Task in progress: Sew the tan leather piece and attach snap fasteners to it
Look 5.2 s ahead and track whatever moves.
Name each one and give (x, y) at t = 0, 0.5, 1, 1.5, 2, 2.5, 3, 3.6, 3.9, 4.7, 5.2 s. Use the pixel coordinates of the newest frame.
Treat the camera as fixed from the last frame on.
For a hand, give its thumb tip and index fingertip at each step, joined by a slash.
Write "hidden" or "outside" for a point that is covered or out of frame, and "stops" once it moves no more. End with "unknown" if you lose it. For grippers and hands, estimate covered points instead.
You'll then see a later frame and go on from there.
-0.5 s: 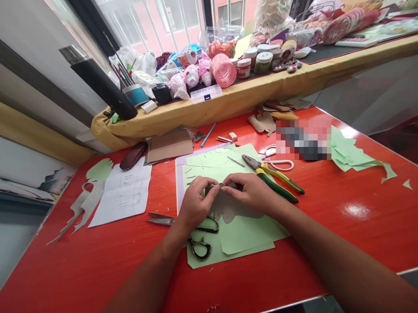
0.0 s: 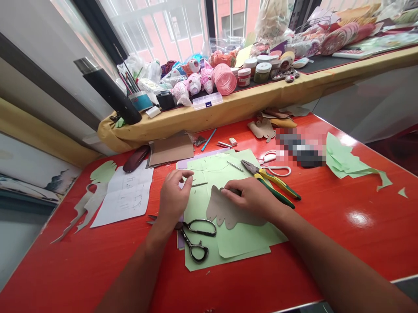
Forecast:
thin metal needle tool: (185, 177) (197, 182) (185, 173) (180, 174) (182, 181) (189, 186) hidden hidden hidden hidden hidden
long pale thread: (209, 170) (209, 170) (209, 170) (200, 167) (200, 167) (198, 174) (218, 165) (220, 142) (232, 138) (227, 140) (223, 141)
left hand: (193, 177)/(195, 175) (204, 181)/(205, 184) (183, 172)/(186, 171) (177, 171)/(180, 172) (178, 170)/(181, 173) (188, 174)/(191, 176) (218, 195)/(214, 195) (210, 186)/(210, 188) stops
right hand: (224, 191)/(226, 197) (226, 187)/(223, 186) (225, 184)/(223, 185) (213, 171)/(209, 174) (212, 177)/(206, 178) (210, 179)/(202, 181) (216, 166)/(220, 165) (217, 167)/(219, 176) (225, 161)/(227, 170) (220, 166)/(221, 174) (218, 169)/(218, 179)

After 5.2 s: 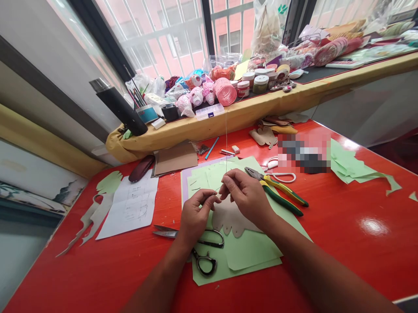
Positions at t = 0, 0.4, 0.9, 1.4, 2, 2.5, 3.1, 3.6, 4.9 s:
tan scalloped leather piece: (236, 217) (236, 217) (236, 217) (236, 217) (236, 217) (236, 217) (236, 217) (236, 217) (227, 217)
thin metal needle tool: hidden hidden hidden hidden (208, 197) (206, 187) (187, 181) hidden (177, 179)
long pale thread: (227, 150) (225, 150) (225, 149) (235, 147) (236, 144) (247, 142) (220, 162) (213, 157) (221, 172)
left hand: (216, 196)/(217, 196) (217, 196)/(218, 196) (216, 195)/(217, 196) (218, 199)/(218, 199) (215, 196)/(217, 194) (207, 190)/(210, 191) (188, 182)/(190, 184) (194, 180)/(193, 177) (218, 206)/(218, 201)
right hand: (223, 177)/(224, 187) (220, 182)/(221, 191) (220, 184)/(220, 193) (222, 179)/(224, 187) (223, 178)/(224, 186) (227, 174)/(227, 181) (229, 174)/(231, 182) (228, 178)/(231, 183) (222, 198)/(225, 202)

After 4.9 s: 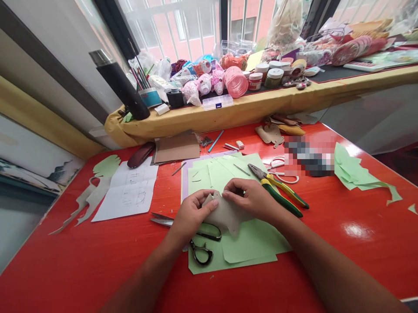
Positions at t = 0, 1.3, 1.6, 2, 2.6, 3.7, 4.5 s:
tan scalloped leather piece: (227, 212) (228, 216) (227, 217) (226, 217) (226, 216) (232, 225) (229, 222)
left hand: (221, 200)/(219, 195) (221, 199)/(217, 207) (220, 199)/(216, 207) (218, 198)/(215, 202) (216, 195)/(213, 199) (222, 204)/(222, 207) (221, 199)/(221, 201)
right hand: (224, 193)/(227, 197) (224, 193)/(224, 202) (223, 192)/(223, 201) (221, 198)/(221, 201) (221, 198)/(220, 200) (233, 203)/(234, 209) (231, 200)/(232, 206)

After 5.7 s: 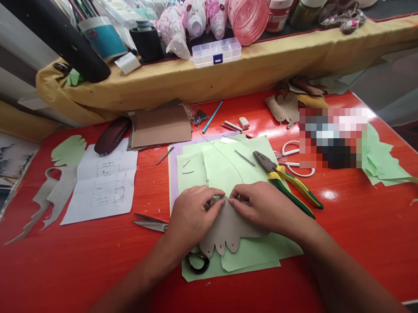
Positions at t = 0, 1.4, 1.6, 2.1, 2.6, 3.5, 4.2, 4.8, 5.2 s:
right hand: (233, 200)/(233, 205) (232, 193)/(229, 192) (229, 195)/(231, 198) stops

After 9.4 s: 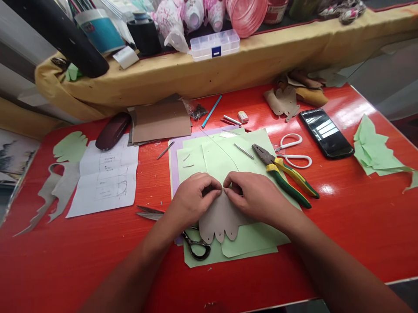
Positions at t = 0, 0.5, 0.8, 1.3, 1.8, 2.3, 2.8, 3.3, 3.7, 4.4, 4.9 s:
left hand: (217, 190)/(221, 192) (215, 185)/(219, 186) (215, 184)/(219, 185) (214, 181)/(216, 182) (213, 180)/(214, 180) (212, 179)/(213, 180) (212, 178)/(213, 179) (212, 178)/(213, 179) (214, 181)/(215, 182) (220, 188)/(222, 191) (219, 193)/(222, 188)

